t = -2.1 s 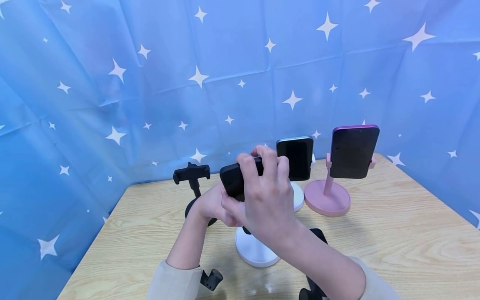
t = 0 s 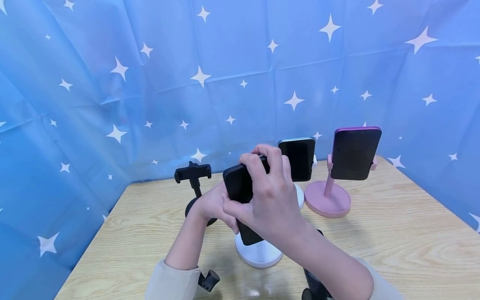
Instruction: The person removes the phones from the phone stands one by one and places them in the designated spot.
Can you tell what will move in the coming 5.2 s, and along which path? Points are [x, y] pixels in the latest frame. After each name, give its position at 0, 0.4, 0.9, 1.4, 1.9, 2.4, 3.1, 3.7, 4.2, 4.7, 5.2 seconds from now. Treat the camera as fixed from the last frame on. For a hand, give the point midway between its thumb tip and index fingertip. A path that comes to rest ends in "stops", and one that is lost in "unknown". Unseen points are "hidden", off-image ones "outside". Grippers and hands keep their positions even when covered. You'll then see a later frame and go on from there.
black smartphone: [247, 198] [249, 207] [254, 216] [293, 233] [335, 251] [360, 259] [363, 261] [360, 260] stops
white phone stand: [259, 247] [263, 252] [266, 252] [251, 228] [260, 223] [248, 205] [244, 192] stops
left hand: [255, 208] [262, 202] [264, 204] [265, 202] [268, 197] [258, 178] [253, 166] [247, 164] stops
right hand: [240, 179] [239, 185] [246, 200] unknown

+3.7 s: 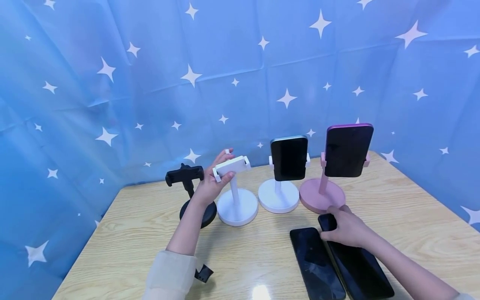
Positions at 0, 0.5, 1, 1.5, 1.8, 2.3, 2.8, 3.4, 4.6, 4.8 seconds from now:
left hand: [240, 164] [238, 164] [238, 164] [238, 164] [238, 165] [238, 164] [239, 164] [236, 161] [249, 188] [258, 188]

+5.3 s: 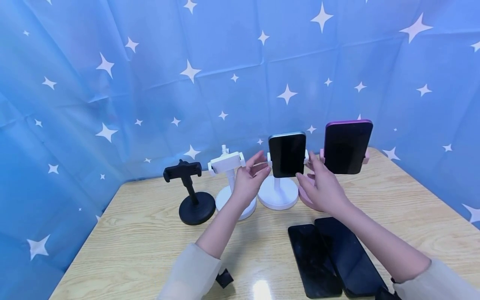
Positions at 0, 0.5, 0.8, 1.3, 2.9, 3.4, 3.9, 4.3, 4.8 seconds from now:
light blue smartphone: [287, 155] [288, 157] [288, 161] [287, 165] [281, 178] [274, 191] [271, 201] [273, 205] [274, 209]
white phone stand: [277, 183] [277, 184] [278, 186] [278, 187] [273, 204] [262, 217] [260, 226] [260, 231] [260, 232]
left hand: [274, 161] [279, 160] [278, 164] [277, 168] [268, 180] [260, 195] [258, 204] [260, 208] [260, 213]
right hand: [310, 164] [311, 158] [312, 162] [311, 166] [308, 182] [300, 196] [297, 204] [298, 207] [300, 214]

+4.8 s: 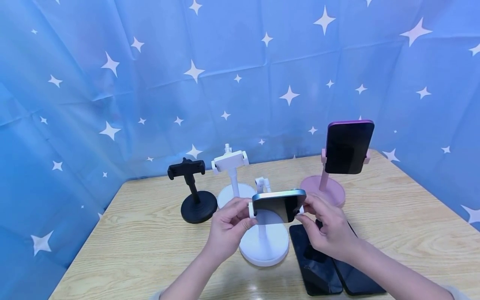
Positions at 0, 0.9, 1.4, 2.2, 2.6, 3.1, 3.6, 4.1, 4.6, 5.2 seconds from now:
left hand: [264, 211] [269, 210] [275, 205] [274, 210] [274, 214] [273, 214] [274, 213] [274, 215] [276, 215] [278, 214]
right hand: [303, 211] [306, 215] [291, 216] [265, 200] [265, 196] [264, 193] [265, 194] stops

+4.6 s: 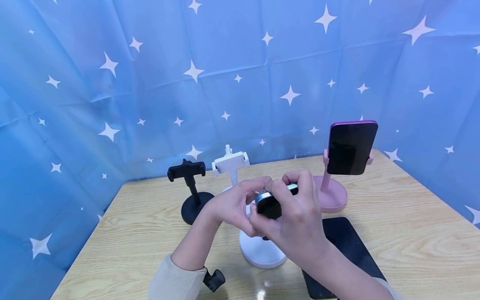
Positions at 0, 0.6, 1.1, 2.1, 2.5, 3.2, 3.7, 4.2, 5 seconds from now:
light blue smartphone: [274, 206] [276, 206] [275, 208] [275, 211] [277, 214] [284, 234] [330, 236] [383, 257] [397, 260]
white phone stand: [260, 231] [261, 231] [261, 232] [260, 232] [260, 232] [264, 229] [268, 227] [274, 211] [282, 192]
left hand: [278, 217] [280, 216] [281, 217] [278, 219] [280, 219] [280, 208] [285, 200] [290, 180] [303, 160]
right hand: [267, 197] [269, 199] [270, 200] [268, 206] [266, 208] [281, 221] [323, 219] [360, 225] [375, 234]

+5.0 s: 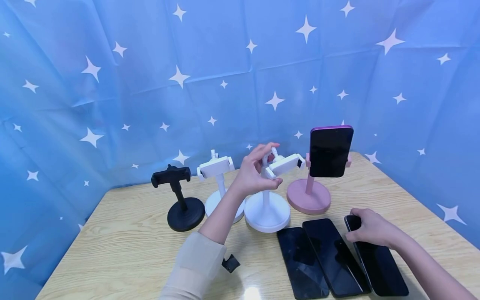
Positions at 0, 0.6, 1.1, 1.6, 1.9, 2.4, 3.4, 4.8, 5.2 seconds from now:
white phone stand: [266, 194] [268, 190] [267, 188] [266, 186] stops
left hand: [286, 163] [289, 158] [290, 159] [282, 159] [279, 157] [276, 157] stops
right hand: [355, 233] [354, 234] [353, 234] [352, 233] [353, 233] [349, 231] [343, 226] stops

